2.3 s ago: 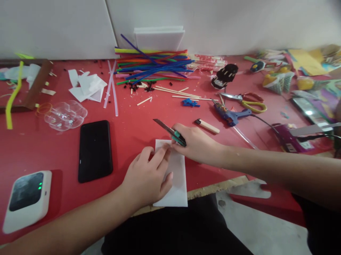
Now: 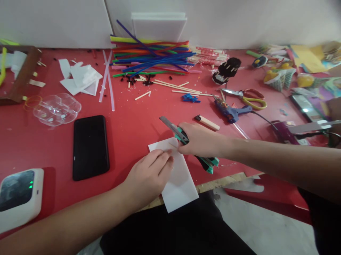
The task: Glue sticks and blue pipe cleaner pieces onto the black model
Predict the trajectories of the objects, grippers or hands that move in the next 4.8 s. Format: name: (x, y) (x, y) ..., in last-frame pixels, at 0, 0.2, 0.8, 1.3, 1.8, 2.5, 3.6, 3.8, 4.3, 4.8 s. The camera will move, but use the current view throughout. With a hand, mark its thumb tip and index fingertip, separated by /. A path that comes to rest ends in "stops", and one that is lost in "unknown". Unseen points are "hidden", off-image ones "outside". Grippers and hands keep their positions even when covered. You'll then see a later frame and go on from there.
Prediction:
green and black utility knife: (184, 139) (184, 139) (184, 139) (184, 140) (185, 140) (206, 143) (202, 151) stops
left hand: (168, 166)/(173, 158) (168, 166)/(173, 157) (169, 167)/(175, 159) (175, 174)/(176, 157) (184, 186)/(176, 153) (184, 189)/(175, 153) (172, 175)/(177, 153) (171, 175)/(177, 153) (166, 177)/(175, 154) (168, 176)/(176, 154)
right hand: (181, 148)/(183, 139) (181, 148)/(183, 139) (177, 149)/(182, 141) (177, 148)/(183, 140) (179, 148)/(182, 140) (197, 143)/(193, 139) (197, 153)/(188, 153) (197, 152)/(189, 152) (195, 153)/(199, 156) (198, 153)/(201, 155)

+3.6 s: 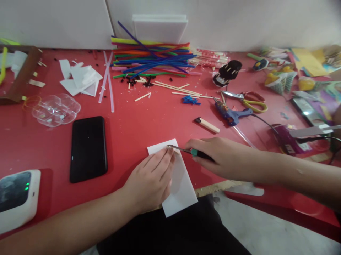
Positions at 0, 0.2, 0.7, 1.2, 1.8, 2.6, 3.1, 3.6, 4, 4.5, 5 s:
green and black utility knife: (201, 154) (201, 154) (200, 155) (202, 154) (203, 157) (206, 161) (208, 162) (209, 164) (216, 162) (190, 145) (194, 131)
white foam sheet: (174, 177) (174, 177) (174, 177) (173, 178) (173, 177) (173, 177) (174, 177) (173, 177) (174, 177) (176, 178) (178, 160)
short wooden stick: (175, 150) (175, 150) (175, 151) (175, 151) (174, 151) (173, 150) (173, 151) (173, 151) (174, 151) (174, 150) (180, 139)
left hand: (170, 178)/(176, 155) (169, 178)/(176, 155) (165, 180)/(174, 157) (166, 179)/(175, 157) (166, 179)/(175, 157) (167, 179)/(175, 156) (167, 180)/(175, 157) (167, 180)/(175, 157) (167, 180)/(175, 157) (166, 178)/(175, 155) (172, 174)/(167, 148)
right hand: (196, 156)/(187, 155) (197, 155)/(188, 155) (195, 156)/(199, 159) (197, 156)/(201, 158) (199, 158)/(203, 161) (202, 162)/(206, 166) (206, 165)/(210, 168) (208, 167)/(211, 169) (213, 167)/(215, 168) (178, 151)/(186, 143) (186, 140)/(189, 131)

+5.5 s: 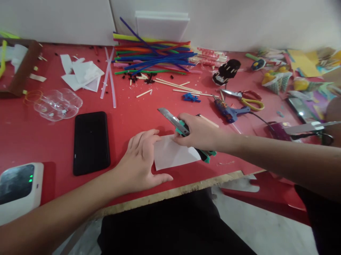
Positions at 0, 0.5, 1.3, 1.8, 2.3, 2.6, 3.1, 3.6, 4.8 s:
green and black utility knife: (184, 130) (179, 130) (178, 130) (178, 129) (178, 129) (178, 129) (178, 135) (179, 137) (191, 130)
left hand: (170, 176)/(161, 138) (166, 166)/(160, 142) (170, 160)/(160, 140) (163, 157)/(158, 136) (167, 164)/(170, 155) (173, 165)/(172, 146) (175, 166)/(173, 148) (177, 167)/(174, 149) (177, 170)/(172, 150)
right hand: (178, 139)/(181, 130) (175, 140)/(177, 131) (173, 139)/(177, 130) (174, 138)/(177, 129) (177, 137)/(177, 130) (174, 137)/(176, 129) (175, 139)/(175, 134) (176, 140)/(176, 135) (186, 133)/(175, 128)

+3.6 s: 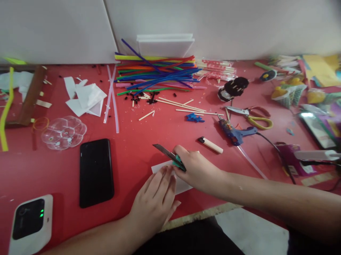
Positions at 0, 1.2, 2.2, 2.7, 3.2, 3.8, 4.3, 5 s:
green and black utility knife: (181, 164) (193, 161) (194, 168) (193, 168) (194, 169) (197, 171) (200, 172) (201, 174)
left hand: (178, 197)/(175, 178) (178, 199)/(174, 178) (178, 199)/(172, 179) (179, 203)/(172, 181) (178, 205)/(171, 182) (177, 204)/(172, 182) stops
right hand: (177, 167)/(177, 163) (187, 165)/(177, 155) (193, 169)/(175, 166) (193, 169)/(173, 167) (193, 170)/(173, 167) (193, 172)/(176, 168) (196, 173)/(178, 169) (200, 173)/(181, 168)

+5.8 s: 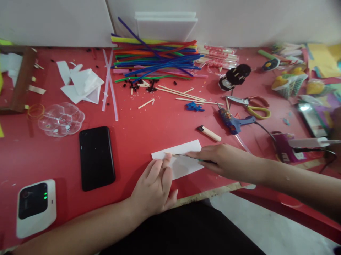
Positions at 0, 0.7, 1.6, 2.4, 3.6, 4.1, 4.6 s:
green and black utility knife: (202, 162) (208, 154) (198, 142) (187, 150) (177, 146) stops
white foam sheet: (178, 162) (179, 162) (173, 156) (173, 156) (165, 150) stops
short wooden stick: (173, 156) (174, 156) (181, 144) (171, 157) (165, 154) stops
left hand: (175, 187)/(170, 165) (173, 185)/(170, 166) (170, 178)/(166, 167) (172, 184)/(166, 162) (176, 190)/(170, 176) (177, 187)/(171, 172) (181, 192)/(172, 165)
right hand: (201, 160)/(183, 155) (201, 155)/(198, 155) (189, 146)/(191, 143) (181, 156)/(181, 152) (174, 150)/(174, 148) stops

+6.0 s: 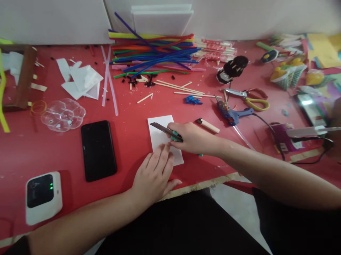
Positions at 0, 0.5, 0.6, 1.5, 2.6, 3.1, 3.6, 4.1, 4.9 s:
green and black utility knife: (177, 137) (180, 131) (182, 130) (185, 132) (181, 132) (180, 131) (181, 138) stops
right hand: (172, 141)/(173, 139) (172, 138)/(169, 131) (176, 134)/(170, 128) (174, 135)/(177, 133) (173, 140)/(171, 129) (168, 135)/(171, 128) (179, 137)/(174, 139) (177, 138)/(174, 140) (177, 136)/(172, 137)

